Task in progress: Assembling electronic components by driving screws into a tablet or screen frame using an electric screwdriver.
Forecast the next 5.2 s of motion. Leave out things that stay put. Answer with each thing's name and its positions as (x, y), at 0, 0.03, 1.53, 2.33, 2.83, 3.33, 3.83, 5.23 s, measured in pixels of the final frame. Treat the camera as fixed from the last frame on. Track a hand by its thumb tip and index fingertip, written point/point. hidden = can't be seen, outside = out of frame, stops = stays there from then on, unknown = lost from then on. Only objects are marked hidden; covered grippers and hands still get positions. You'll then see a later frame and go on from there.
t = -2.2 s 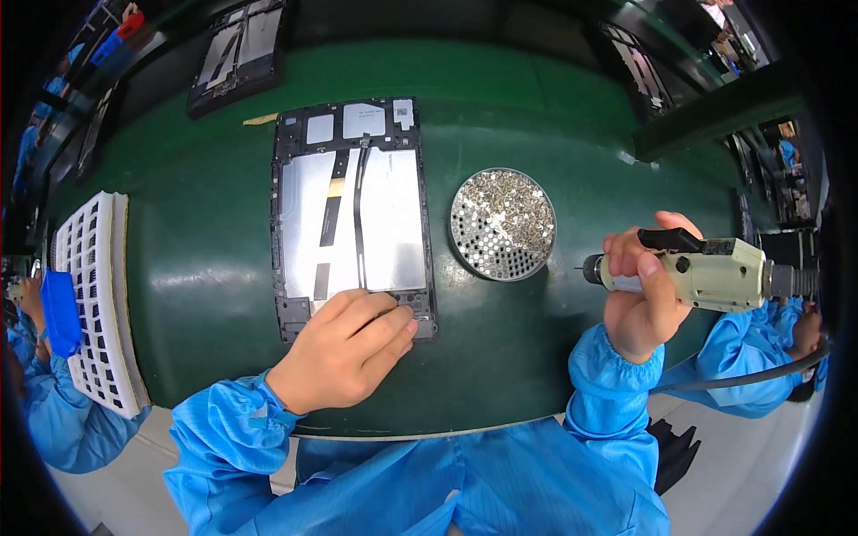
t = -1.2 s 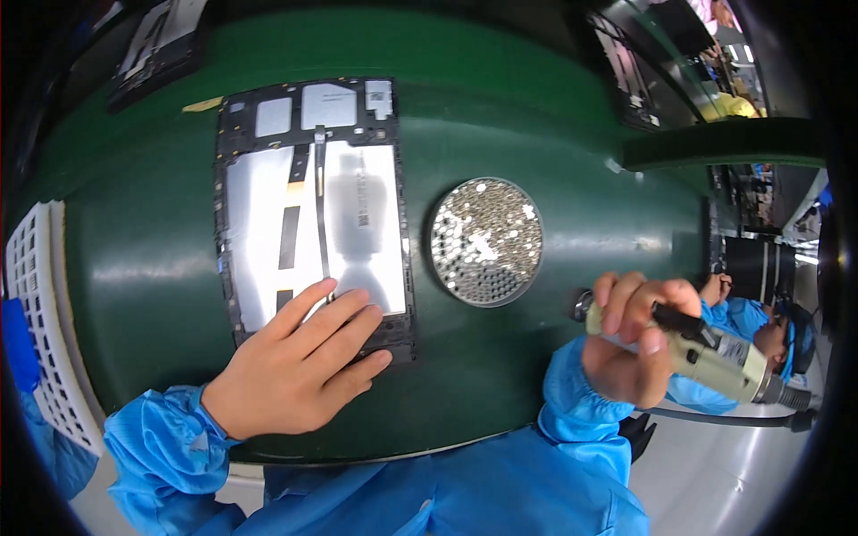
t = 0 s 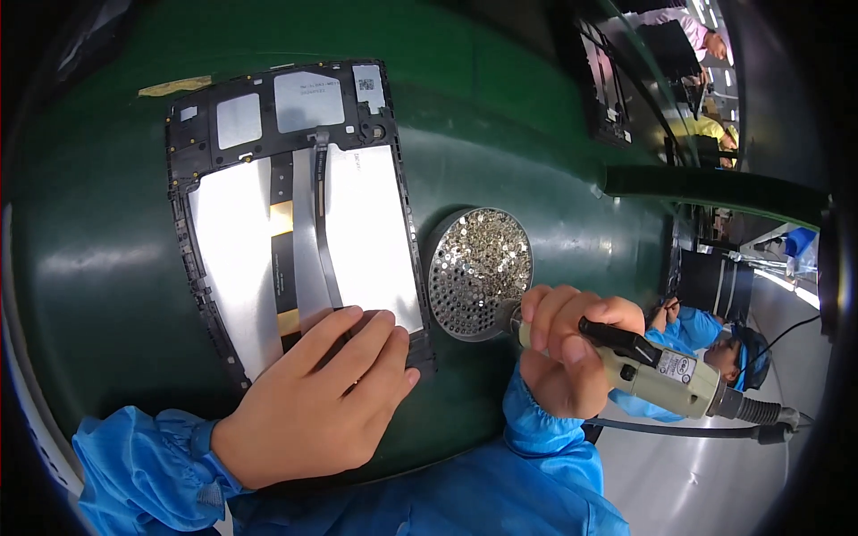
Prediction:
pale green electric screwdriver: (643, 364) (644, 366) (601, 467) (647, 359) (662, 395) (579, 520) (568, 519) (663, 375)
black tablet frame with silver back: (298, 225) (296, 226) (288, 227) (292, 225) (287, 230) (273, 238) (277, 234) (329, 242)
left hand: (379, 391)/(405, 373) (380, 391)/(405, 373) (392, 391)/(399, 370) (380, 382)/(405, 368) (362, 393)/(377, 375) (378, 401)/(380, 382) (377, 401)/(375, 389) (348, 396)/(354, 390)
right hand: (573, 355)/(604, 309) (573, 354)/(604, 309) (495, 458)/(545, 428) (571, 338)/(610, 292) (613, 384)/(658, 326) (463, 496)/(523, 478) (449, 487)/(490, 476) (625, 366)/(656, 327)

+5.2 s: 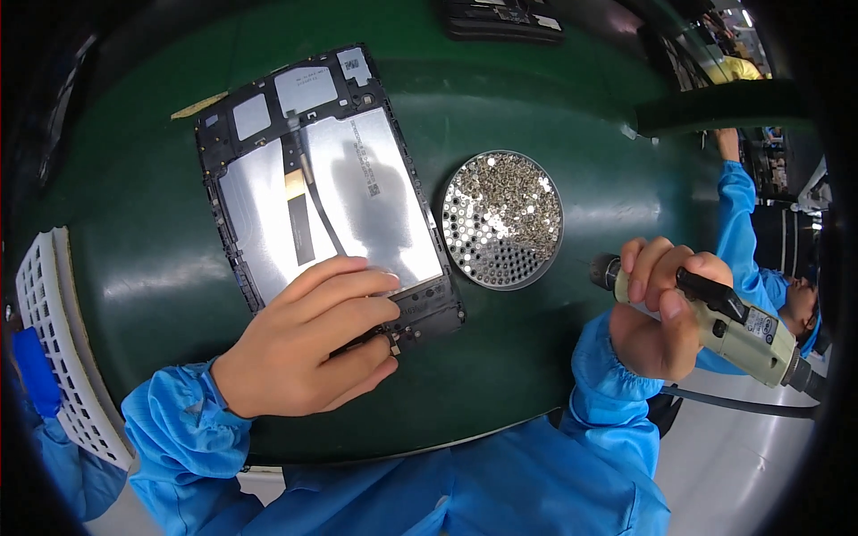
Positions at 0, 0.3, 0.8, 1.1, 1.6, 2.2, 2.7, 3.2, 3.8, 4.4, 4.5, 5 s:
pale green electric screwdriver: (717, 318) (720, 325) (710, 317) (708, 315) (707, 314) (707, 301) (700, 290) (697, 266) (695, 253) (706, 265) (705, 265) (710, 273)
black tablet frame with silver back: (322, 201) (330, 212) (348, 213) (349, 209) (346, 210) (315, 204) (195, 8) (160, 25) stops
black tablet frame with silver back: (503, 16) (503, 16) (503, 16) (503, 16) (503, 16) (503, 16) (503, 16) outside (312, 233) (320, 254) (322, 259) (324, 233)
left hand: (375, 361)/(376, 352) (389, 353)/(389, 340) (369, 313)/(373, 307) (390, 341)/(398, 323) (391, 349)/(389, 336) (368, 354)/(380, 333) (185, 86)/(196, 56) (329, 36)/outside (231, 306)/(234, 238) (320, 376)/(310, 344) (365, 380)/(339, 347) (392, 372)/(404, 359)
right hand: (671, 309)/(701, 257) (669, 314)/(698, 258) (647, 290)/(682, 247) (640, 293)/(678, 253) (650, 298)/(680, 249) (655, 282)/(682, 244) (647, 268)/(672, 238) (645, 243)/(673, 211) (643, 236)/(666, 207) (650, 246)/(671, 212) (649, 242)/(669, 211) (653, 253)/(672, 216)

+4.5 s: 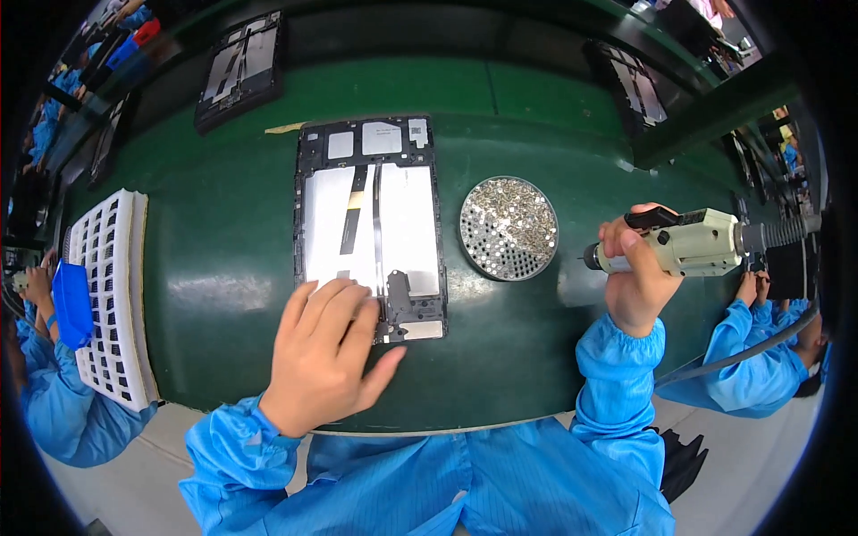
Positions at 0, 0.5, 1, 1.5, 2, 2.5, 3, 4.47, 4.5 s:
pale green electric screwdriver: (680, 245) (682, 249) (684, 247) (691, 247) (657, 255) (631, 246) (622, 244) (612, 236) (614, 239)
black tablet frame with silver back: (370, 225) (372, 221) (369, 222) (372, 218) (375, 204) stops
left hand: (387, 347)/(371, 308) (411, 348)/(422, 331) (415, 351)/(415, 334) (404, 351)/(421, 332) (427, 341)/(445, 312) (434, 339)/(452, 323) (436, 335)/(450, 319) (441, 325)/(455, 306) (442, 325)/(455, 306)
right hand: (624, 232)/(640, 206) (628, 240)/(642, 208) (636, 239)/(648, 209) (648, 249)/(655, 184) (602, 253)/(624, 202) (576, 260)/(595, 210) (565, 254)/(585, 208) (562, 244)/(581, 196) (563, 244)/(581, 196)

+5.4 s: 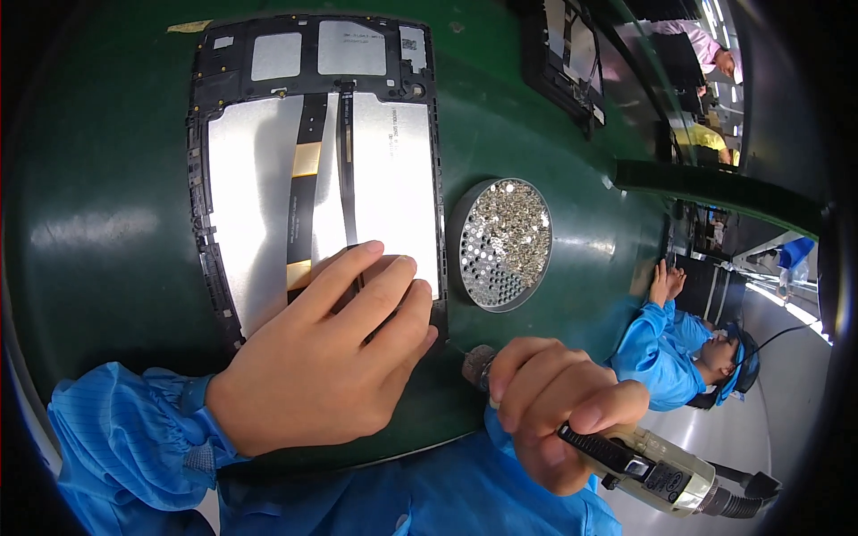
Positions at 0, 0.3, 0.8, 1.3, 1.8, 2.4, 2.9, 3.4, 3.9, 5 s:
pale green electric screwdriver: (630, 453) (626, 450) (625, 451) (679, 386) (657, 315) (651, 312) (639, 392) (631, 368) (619, 392) (667, 346)
black tablet frame with silver back: (318, 174) (320, 175) (320, 176) (321, 182) (345, 178) (352, 174) (381, 166) (407, 164) (386, 163) (288, 177)
left hand: (410, 354)/(417, 325) (414, 354)/(419, 327) (417, 354)/(419, 320) (361, 376)/(404, 292) (362, 357)/(376, 250) (399, 356)/(423, 307) (424, 333)/(436, 301) (448, 317)/(454, 290) (426, 326)/(424, 315) (351, 364)/(360, 346)
right hand: (541, 453)/(595, 415) (539, 454)/(589, 409) (516, 439)/(581, 409) (626, 378)/(671, 320) (597, 300)/(632, 258) (595, 302)/(627, 257) (547, 395)/(597, 354) (537, 370)/(583, 333) (529, 385)/(574, 347) (629, 324)/(655, 288)

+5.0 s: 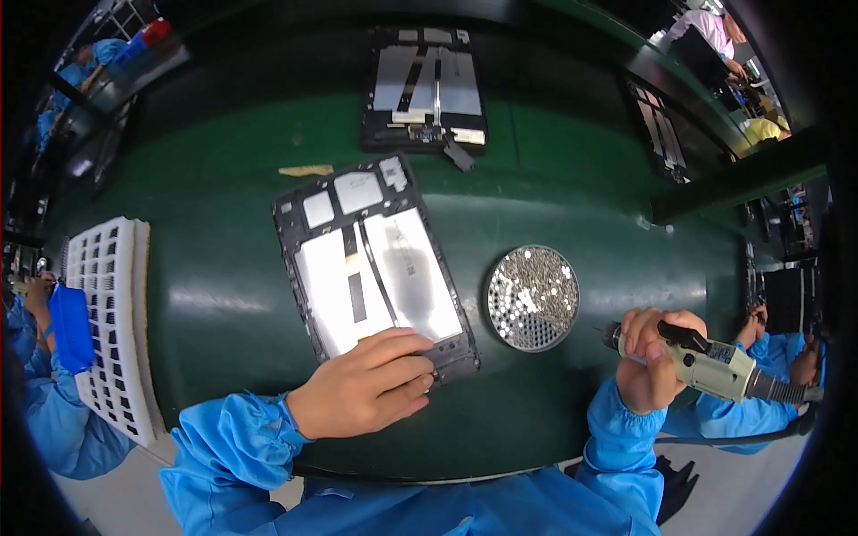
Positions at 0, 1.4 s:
black tablet frame with silver back: (373, 268) (228, 190)
left hand: (420, 399)/(424, 382) (245, 280)/(248, 253)
right hand: (653, 348)/(675, 307) (647, 331)/(670, 308)

